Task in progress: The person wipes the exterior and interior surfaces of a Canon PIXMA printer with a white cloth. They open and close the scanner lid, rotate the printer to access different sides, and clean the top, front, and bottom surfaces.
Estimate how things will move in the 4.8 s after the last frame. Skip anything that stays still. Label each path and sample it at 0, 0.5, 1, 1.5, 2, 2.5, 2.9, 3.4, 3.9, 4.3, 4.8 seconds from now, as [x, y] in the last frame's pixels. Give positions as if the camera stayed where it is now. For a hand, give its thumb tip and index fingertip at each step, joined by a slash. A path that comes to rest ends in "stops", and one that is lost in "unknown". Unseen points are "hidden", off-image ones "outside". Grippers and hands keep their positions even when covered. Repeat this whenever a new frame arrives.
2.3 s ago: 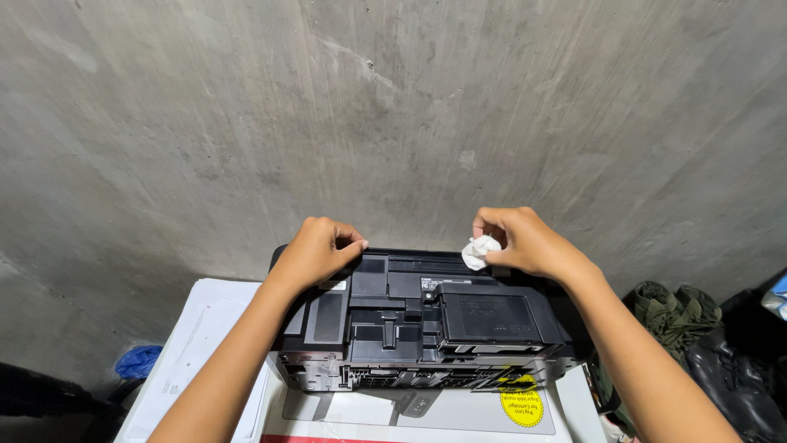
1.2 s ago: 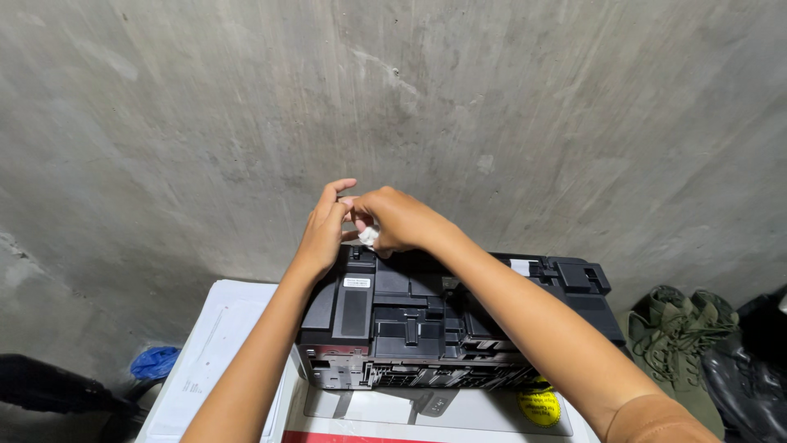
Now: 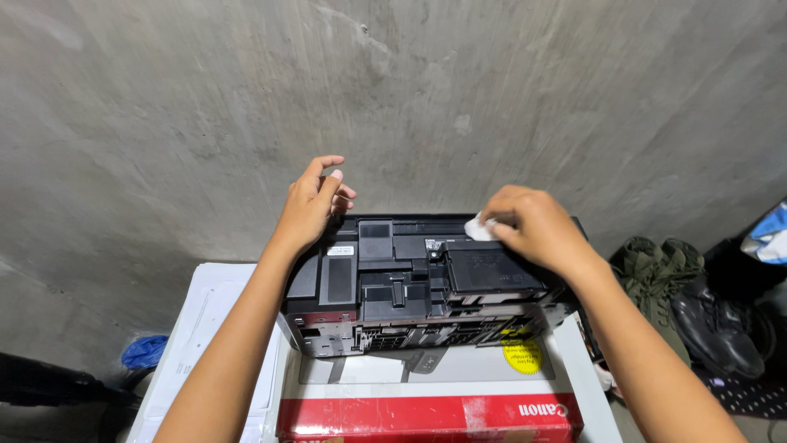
crumpled white cloth: [480, 229] [567, 329] [513, 375] [499, 383] [531, 382] [537, 370] [553, 373] [555, 369] [532, 362] [512, 348] [515, 349]
left hand: [337, 174]/[342, 161] [422, 260]/[423, 211] [455, 321]/[466, 235] [455, 311]/[463, 239] [458, 314]/[454, 243] [478, 303]/[456, 243] [502, 307]/[454, 266] [485, 303]/[454, 275] [482, 303]/[455, 278] [480, 300]/[453, 277] [463, 307]/[449, 287]
right hand: [490, 225]/[484, 216] [558, 302]/[557, 299] [511, 327]/[511, 306] [496, 337]/[507, 308] [535, 334]/[536, 299] [536, 320]/[534, 289] [547, 318]/[530, 291] [541, 311]/[524, 300] [525, 311]/[532, 295] [501, 306]/[523, 326] [505, 307]/[521, 319]

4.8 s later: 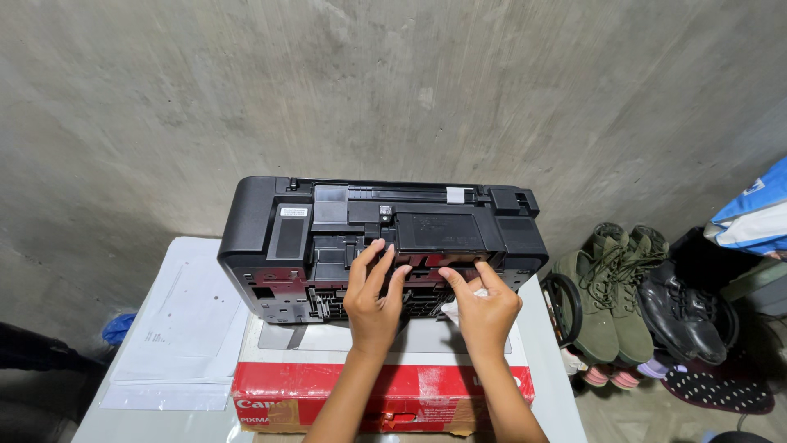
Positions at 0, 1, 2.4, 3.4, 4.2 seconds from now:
crumpled white cloth: [454, 309] [457, 311] [424, 289] [426, 292] [430, 299]
left hand: [403, 268]/[390, 247] [401, 270]/[393, 261] [371, 277]/[355, 232] [374, 280]/[378, 234] [365, 274]/[355, 219]
right hand: [446, 269]/[462, 281] [457, 265]/[463, 275] [391, 266]/[462, 257] [392, 266]/[458, 252] [402, 276]/[461, 262]

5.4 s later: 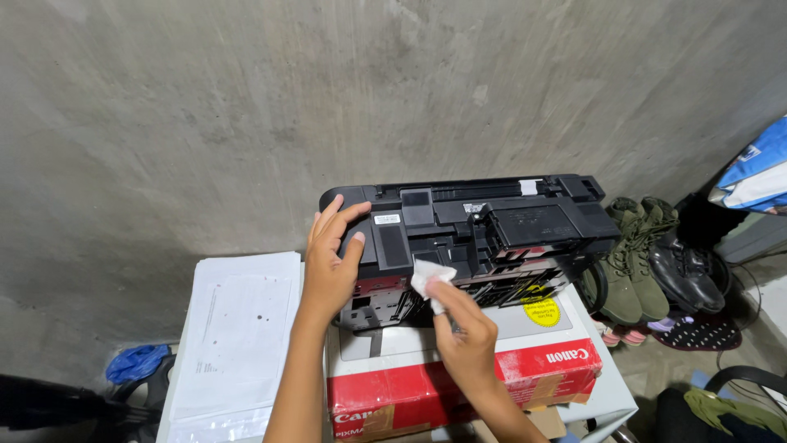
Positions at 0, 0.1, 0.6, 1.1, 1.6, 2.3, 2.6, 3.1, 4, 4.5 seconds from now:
crumpled white cloth: [430, 277] [432, 274] [394, 307] [397, 345] [407, 347] [423, 335] [439, 326] [447, 345] [456, 319] [512, 285]
right hand: [437, 307]/[431, 285] [434, 303]/[430, 281] [409, 318]/[416, 311] [411, 346]/[406, 337] [419, 343]/[418, 329] [439, 334]/[440, 302] [450, 316]/[440, 296] [457, 341]/[474, 295] [472, 321]/[489, 295] [502, 295]/[505, 286]

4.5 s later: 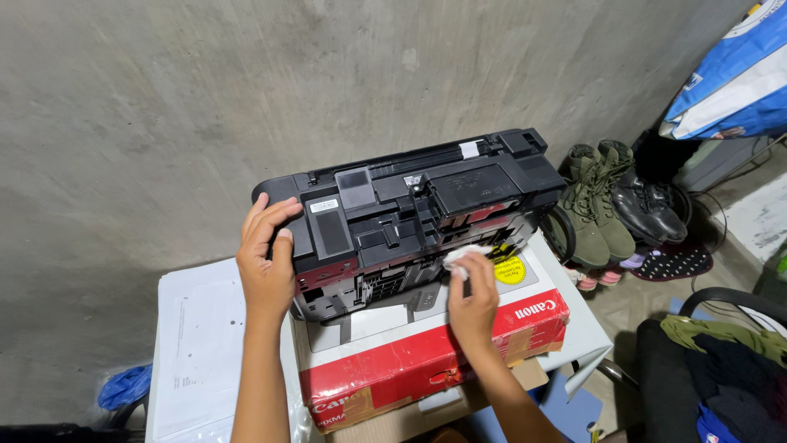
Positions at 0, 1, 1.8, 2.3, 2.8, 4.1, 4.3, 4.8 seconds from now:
crumpled white cloth: [464, 258] [487, 248] [498, 239] [497, 237] [503, 248] [549, 196] [551, 188] [544, 192]
left hand: [282, 234]/[297, 212] [309, 198]/[306, 180] [315, 206]/[312, 184] [315, 205]/[311, 183] [312, 203]/[310, 182] [313, 201]/[309, 184] stops
right hand: [455, 270]/[457, 260] [490, 262]/[496, 238] [481, 249]/[476, 242] [473, 247]/[476, 248] [511, 250]/[502, 268] [527, 219]/[540, 185] [533, 215]/[539, 183] [538, 214]/[538, 199]

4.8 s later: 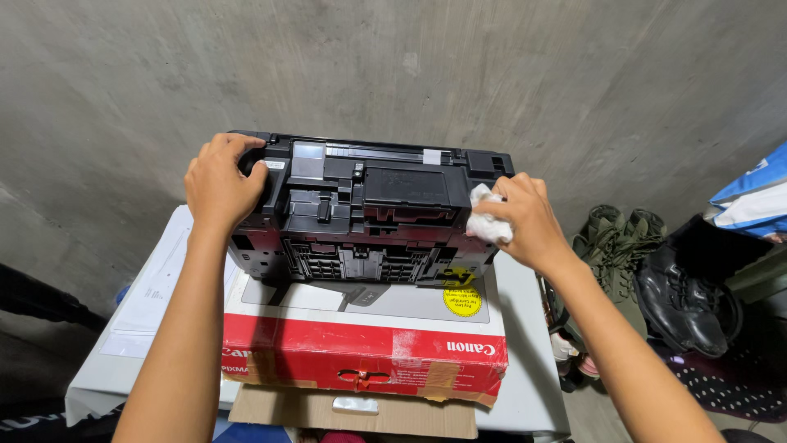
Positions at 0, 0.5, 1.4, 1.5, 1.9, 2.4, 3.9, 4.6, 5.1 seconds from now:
crumpled white cloth: [487, 215] [437, 245] [492, 201] [535, 189] [499, 170] [493, 169] [471, 227] [494, 255] [467, 267]
left hand: [260, 163]/[259, 148] [256, 159]/[255, 145] [255, 157]/[253, 143] [255, 158]/[253, 144] [253, 155]/[249, 141] [252, 155]/[247, 143] stops
right hand: [477, 237]/[477, 221] [420, 268]/[430, 233] [486, 202]/[499, 192] [521, 185]/[531, 176] [498, 187]/[492, 166] [496, 185]/[494, 168] [471, 247]/[476, 232] [489, 266]/[498, 257] [447, 245]/[472, 242]

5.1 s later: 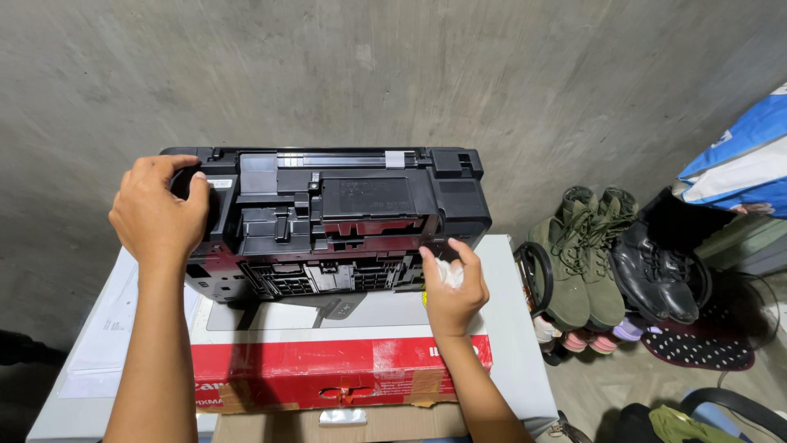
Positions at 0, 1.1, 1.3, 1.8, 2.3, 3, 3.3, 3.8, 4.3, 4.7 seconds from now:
crumpled white cloth: [449, 273] [476, 262] [462, 275] [466, 264] [465, 274] [502, 259] [520, 246] [506, 247] [481, 263] [426, 295]
left hand: [199, 175]/[194, 166] [200, 175]/[194, 167] [199, 174]/[194, 168] [183, 176]/[184, 163] [435, 255]/[429, 246] [462, 257]/[444, 221] [497, 261]/[444, 216] [418, 285]/[386, 241] [364, 311]/[353, 272] [327, 318]/[319, 288]
right hand: [426, 252]/[452, 246] [476, 238]/[474, 243] [459, 248]/[462, 252] [476, 238]/[476, 241] [456, 248]/[461, 253] [511, 260]/[519, 245] [522, 250]/[538, 235] [505, 256]/[517, 243] [480, 271]/[488, 257] [424, 312]/[424, 292]

